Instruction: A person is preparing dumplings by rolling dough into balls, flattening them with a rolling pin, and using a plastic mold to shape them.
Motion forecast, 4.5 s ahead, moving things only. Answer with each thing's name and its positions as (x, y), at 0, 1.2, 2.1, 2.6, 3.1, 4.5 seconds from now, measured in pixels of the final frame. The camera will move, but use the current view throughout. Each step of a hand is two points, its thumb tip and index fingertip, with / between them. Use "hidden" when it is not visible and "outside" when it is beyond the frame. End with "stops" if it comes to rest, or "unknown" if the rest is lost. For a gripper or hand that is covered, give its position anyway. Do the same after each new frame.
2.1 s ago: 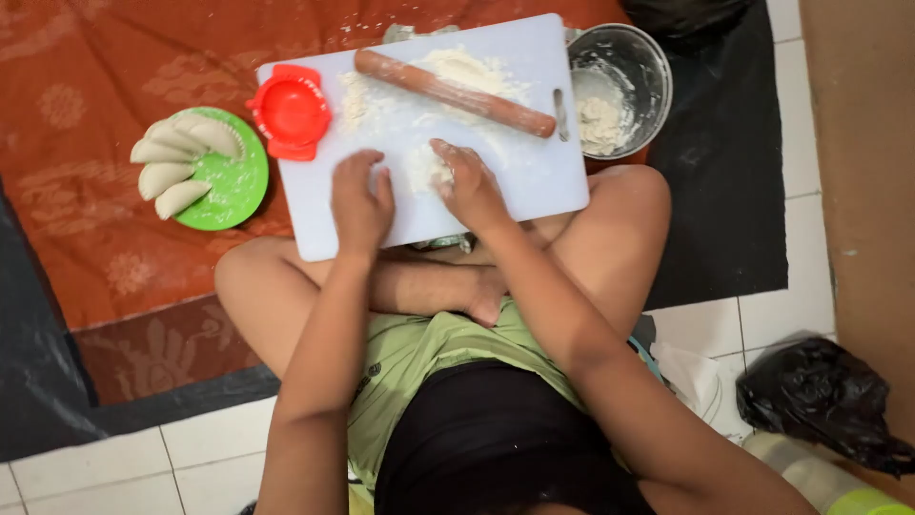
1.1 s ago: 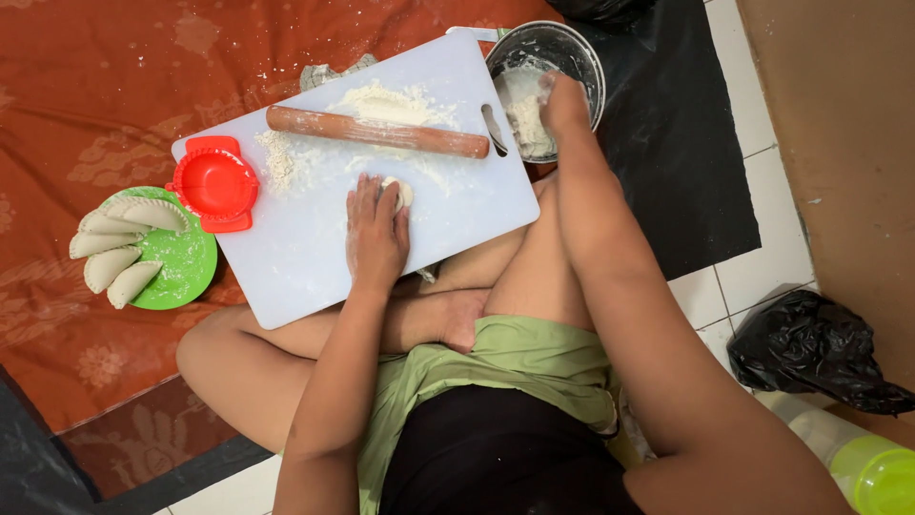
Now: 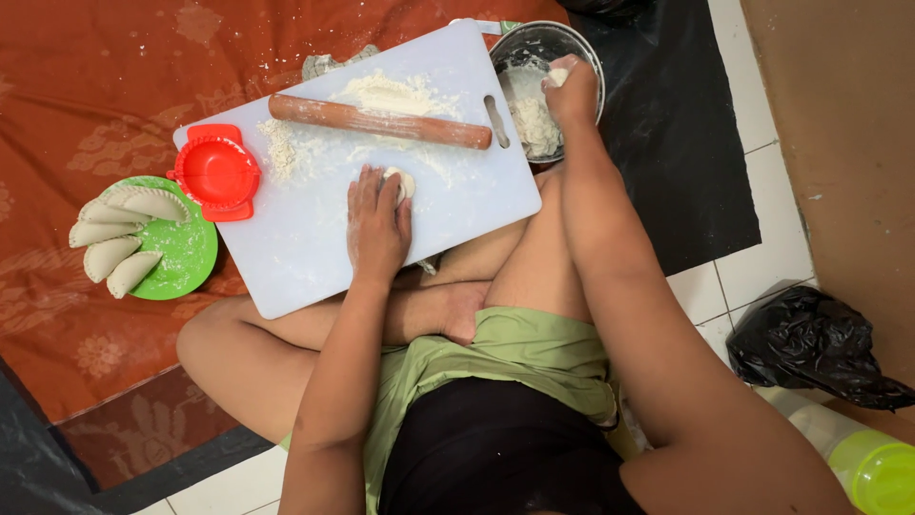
white dough ball: (400, 183) (404, 184) (363, 229) (383, 225) hidden (333, 254)
left hand: (406, 202)/(396, 178) (396, 201)/(400, 184) (320, 196)/(364, 205) (303, 201)/(340, 168) (390, 223)/(388, 192) (287, 241)/(338, 233)
right hand: (549, 83)/(554, 71) (556, 86)/(558, 54) (406, 249)/(369, 246) (391, 216)/(364, 209) (437, 189)/(403, 172) (422, 258)/(360, 254)

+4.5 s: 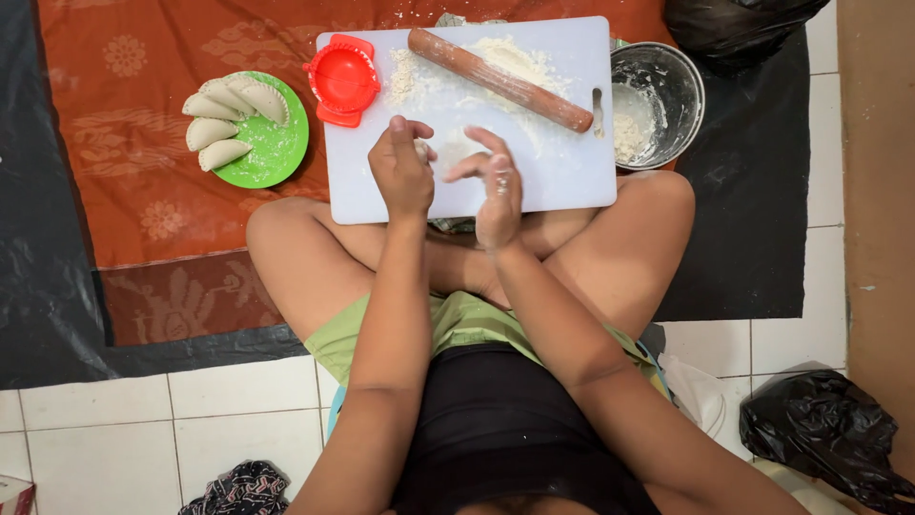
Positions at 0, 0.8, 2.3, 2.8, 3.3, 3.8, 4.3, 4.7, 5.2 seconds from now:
white dough ball: (422, 150) (506, 152) (422, 140) (479, 155) (468, 154) (455, 153) (519, 149) (508, 154) (492, 161)
left hand: (392, 121)/(430, 136) (471, 132)/(479, 112) (396, 108)/(420, 126) (424, 103)/(447, 95) (469, 129)/(476, 107) (415, 115)/(449, 132) (466, 129)/(481, 115) (415, 123)/(433, 152) (435, 128)/(459, 105)
right hand: (506, 160)/(448, 152) (545, 119)/(511, 123) (514, 155)/(453, 119) (490, 146)/(464, 135) (523, 135)/(491, 127) (496, 185)/(463, 130) (481, 137)/(530, 139) (520, 154)/(467, 114) (499, 148)/(481, 144)

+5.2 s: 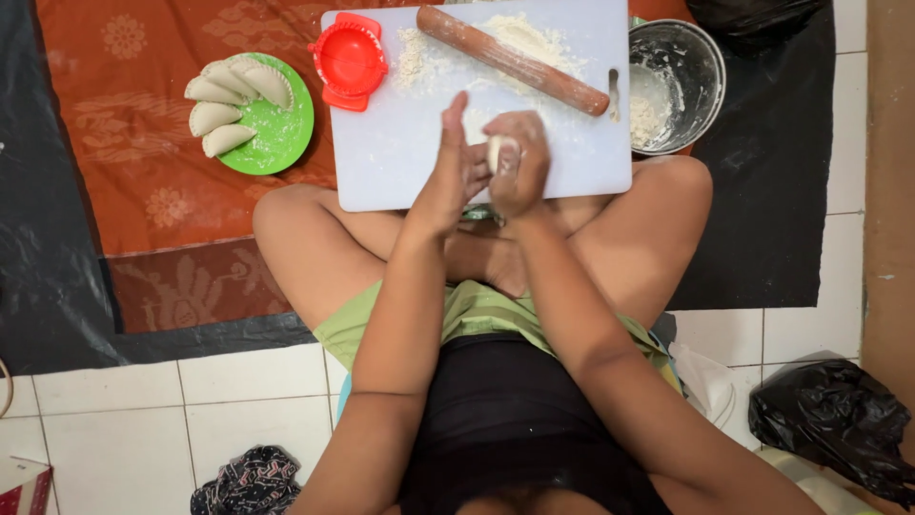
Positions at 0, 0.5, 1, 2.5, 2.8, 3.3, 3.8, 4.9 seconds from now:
white dough ball: (499, 153) (476, 151) (455, 150) (521, 142) (507, 135) (451, 157) (513, 149) (520, 151)
left hand: (440, 119)/(465, 95) (482, 129)/(482, 103) (416, 106)/(452, 118) (451, 105)/(490, 109) (497, 143)/(500, 109) (442, 118)/(454, 146) (474, 120)/(484, 128) (496, 123)/(492, 97)
right hand: (506, 139)/(487, 135) (532, 122)/(492, 102) (489, 172)/(451, 129) (489, 129)/(510, 142) (549, 119)/(513, 110) (526, 157)/(483, 125) (475, 142)/(499, 153) (527, 137)/(516, 142)

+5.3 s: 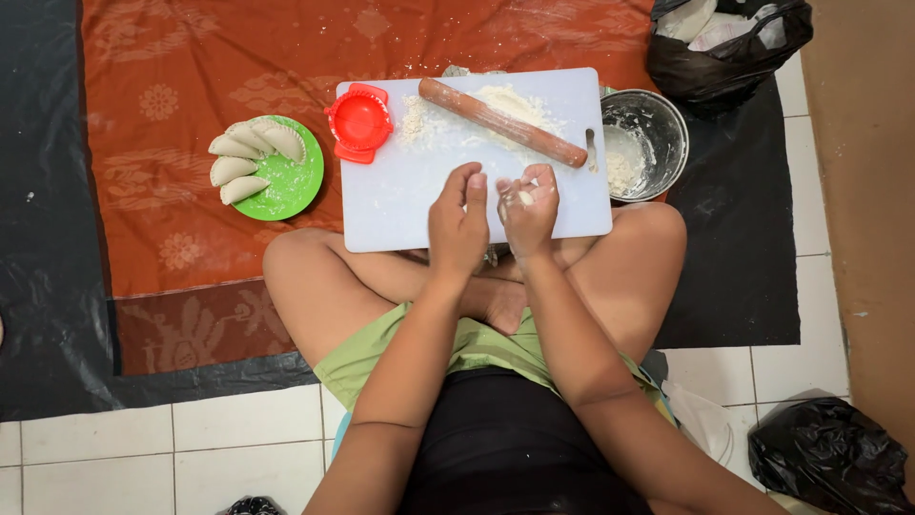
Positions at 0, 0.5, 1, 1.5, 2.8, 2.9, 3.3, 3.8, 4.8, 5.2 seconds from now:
white dough ball: (525, 196) (451, 197) (518, 202) hidden (445, 187) (457, 186) (530, 188) (518, 188) (494, 188) (437, 196)
left hand: (475, 178)/(481, 166) (442, 163)/(457, 183) (477, 172)/(479, 169) (433, 158)/(450, 170) (435, 155)/(455, 177) (440, 153)/(464, 172) (485, 163)/(485, 158) (438, 162)/(449, 166) (486, 183)/(485, 159) (418, 166)/(434, 176)
right hand: (506, 177)/(524, 182) (526, 197)/(492, 179) (488, 187)/(505, 200) (529, 197)/(486, 152) (513, 196)/(478, 178) (503, 209)/(475, 178) (502, 164)/(515, 191) (532, 183)/(480, 151) (531, 176)/(502, 175) (511, 199)/(471, 189)

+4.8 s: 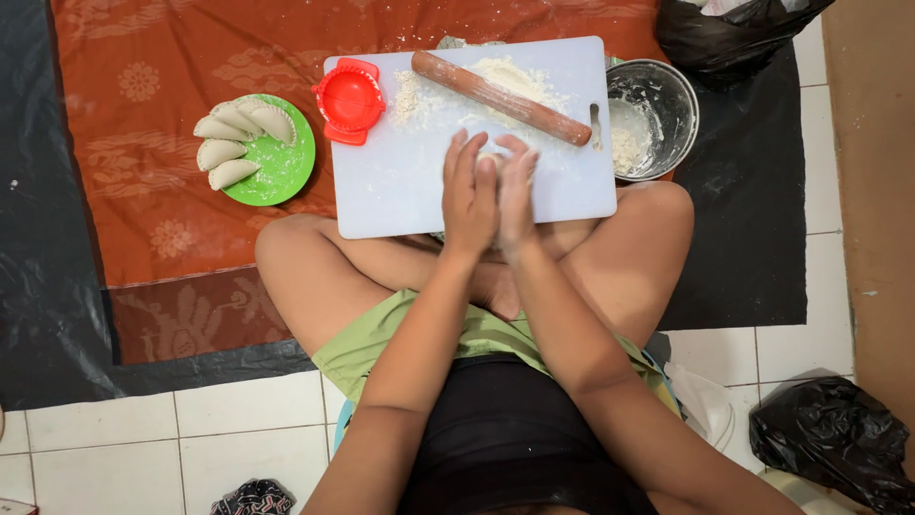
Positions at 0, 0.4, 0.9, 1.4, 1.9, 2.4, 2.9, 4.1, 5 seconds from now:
white dough ball: (495, 166) (435, 176) (520, 169) (402, 170) (492, 184) (478, 183) (464, 182) (447, 182) hidden
left hand: (486, 161)/(485, 135) (414, 144)/(430, 154) (465, 145)/(465, 140) (408, 135)/(423, 159) (432, 148)/(468, 134) (475, 153)/(500, 144) (433, 137)/(471, 159) (420, 150)/(451, 161) (439, 150)/(447, 140)
right hand: (533, 153)/(503, 152) (512, 179)/(470, 168) (485, 153)/(505, 171) (514, 165)/(463, 139) (498, 160)/(479, 169) (544, 159)/(509, 143) (499, 214)/(478, 166) (517, 190)/(481, 164) (516, 163)/(486, 131)

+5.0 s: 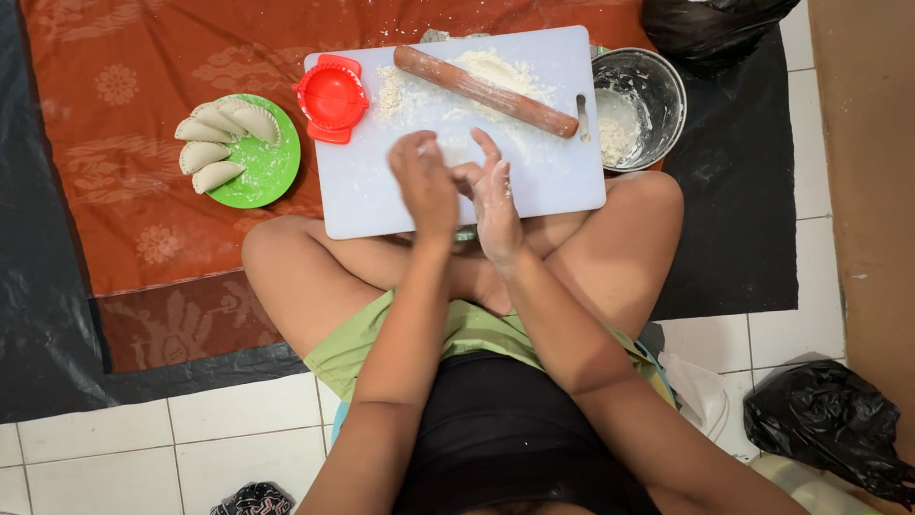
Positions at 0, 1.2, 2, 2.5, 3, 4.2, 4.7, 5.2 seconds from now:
white dough ball: hidden hidden (512, 177) (418, 165) (492, 179) (491, 197) hidden hidden
left hand: (429, 148)/(437, 137) (437, 148)/(438, 132) (461, 146)/(459, 141) (386, 138)/(414, 141) (479, 151)/(454, 130) (456, 146)/(464, 143) (447, 148)/(444, 136) (444, 143)/(438, 136)
right hand: (507, 160)/(477, 127) (519, 173)/(475, 134) (480, 159)/(499, 180) (517, 186)/(455, 153) (501, 153)/(487, 175) (477, 201)/(474, 185) (508, 174)/(469, 130) (491, 189)/(457, 151)

